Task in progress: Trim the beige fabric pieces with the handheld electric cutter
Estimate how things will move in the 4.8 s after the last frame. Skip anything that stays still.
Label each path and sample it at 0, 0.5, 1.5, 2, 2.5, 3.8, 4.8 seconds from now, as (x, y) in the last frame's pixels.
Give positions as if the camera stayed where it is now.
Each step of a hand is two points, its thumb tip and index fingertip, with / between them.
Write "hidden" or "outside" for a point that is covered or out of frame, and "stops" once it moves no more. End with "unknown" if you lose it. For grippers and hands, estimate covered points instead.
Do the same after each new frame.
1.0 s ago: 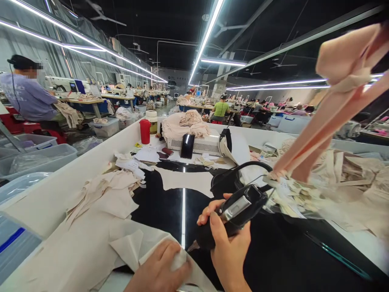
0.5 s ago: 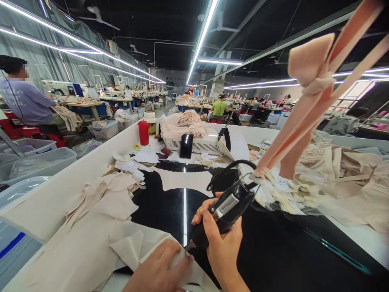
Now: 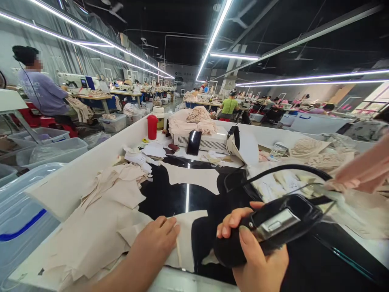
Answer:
black handheld electric cutter: (267, 230) (261, 234) (262, 235) (263, 235) (249, 218) (253, 229) (247, 220)
beige fabric piece: (169, 237) (168, 240) (162, 243) (162, 243) (162, 242) hidden (177, 254)
left hand: (169, 234)/(177, 229) (169, 243)/(176, 230) (193, 262)/(197, 261) (192, 264)/(198, 259) (189, 280)/(197, 260) unknown
right hand: (239, 218)/(251, 207) (234, 224)/(246, 213) (235, 225)/(246, 214) (235, 225)/(245, 214) (225, 211)/(239, 202) (227, 219)/(239, 211) (221, 212)/(234, 203)

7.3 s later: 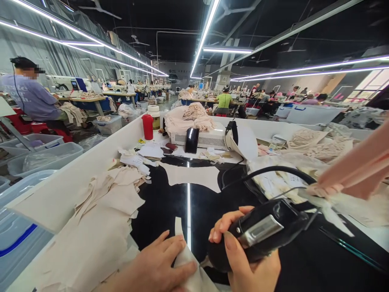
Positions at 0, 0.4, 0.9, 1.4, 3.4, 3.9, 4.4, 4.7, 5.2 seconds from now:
black handheld electric cutter: (257, 234) (249, 229) (236, 219) (231, 209) (245, 183) (329, 155) stops
beige fabric piece: (185, 264) (184, 262) (186, 265) (185, 262) (181, 240) (174, 223) (167, 204) (175, 199) (194, 181)
left hand: (192, 288)/(194, 265) (193, 287)/(194, 266) (185, 272)/(192, 264) (183, 267)/(191, 263) (180, 244)/(185, 235) unknown
right hand: (227, 223)/(241, 214) (225, 218)/(239, 208) (215, 209)/(230, 202) (207, 203)/(222, 197) (217, 188)/(225, 182) unknown

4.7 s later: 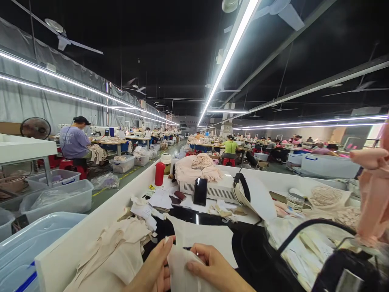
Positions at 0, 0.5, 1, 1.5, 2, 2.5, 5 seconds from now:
beige fabric piece: (184, 270) (206, 244) (205, 241) (202, 236) (201, 235) (196, 233) (199, 234)
right hand: (184, 265)/(194, 267) (217, 237)/(221, 237) (222, 227)/(223, 225) (226, 230)/(219, 224) (216, 234)/(213, 238) (214, 235)/(210, 237) unknown

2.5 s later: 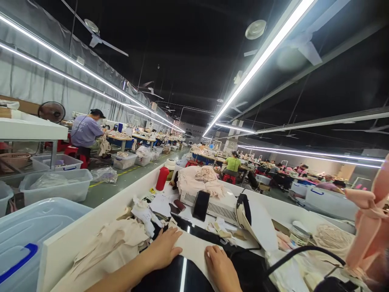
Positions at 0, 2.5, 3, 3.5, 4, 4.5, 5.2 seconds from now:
black handheld electric cutter: (337, 286) (337, 286) (337, 286) (337, 286) outside outside outside
left hand: (178, 251)/(183, 235) outside outside outside outside outside outside

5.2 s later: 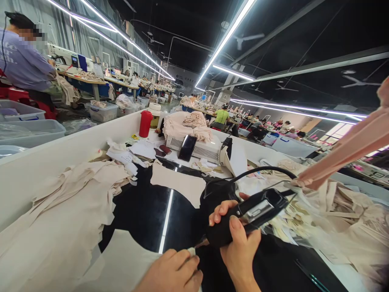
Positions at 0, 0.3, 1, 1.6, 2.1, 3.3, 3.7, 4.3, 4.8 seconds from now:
black handheld electric cutter: (246, 218) (246, 218) (246, 218) (248, 220) (245, 219) (279, 247) (291, 257) (277, 248) (278, 249)
beige fabric piece: (137, 265) (136, 265) (136, 265) (135, 265) (135, 265) (140, 260) stops
left hand: (198, 275)/(199, 273) (199, 274)/(199, 273) (194, 271)/(197, 268) (192, 270)/(195, 268) (194, 269)/(194, 268) (188, 271)/(190, 264) outside/(200, 283) outside/(201, 278) outside/(200, 275)
right hand: (230, 210)/(240, 197) (232, 211)/(239, 198) (230, 211)/(239, 197) (231, 211)/(242, 199) (228, 209)/(239, 199) (250, 232)/(262, 216) (259, 241)/(269, 224) (250, 236)/(262, 220) (249, 237)/(261, 221)

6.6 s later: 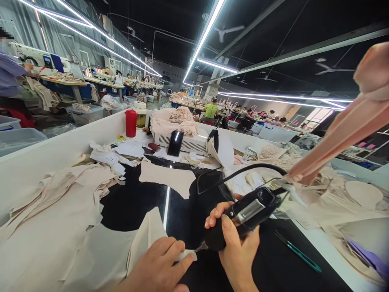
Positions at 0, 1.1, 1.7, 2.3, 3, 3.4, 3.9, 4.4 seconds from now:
black handheld electric cutter: (241, 218) (257, 230) (257, 230) (252, 224) (249, 224) (249, 224) (245, 231) (248, 232)
left hand: (193, 289)/(192, 256) (171, 252)/(181, 260) (180, 258)/(183, 264) (189, 277)/(184, 265) stops
right hand: (223, 212)/(235, 200) (236, 224)/(247, 209) (236, 223)/(247, 207) (232, 216)/(244, 203) (226, 214)/(239, 203) (228, 217)/(241, 205) (226, 225)/(237, 209) (229, 224)/(241, 209)

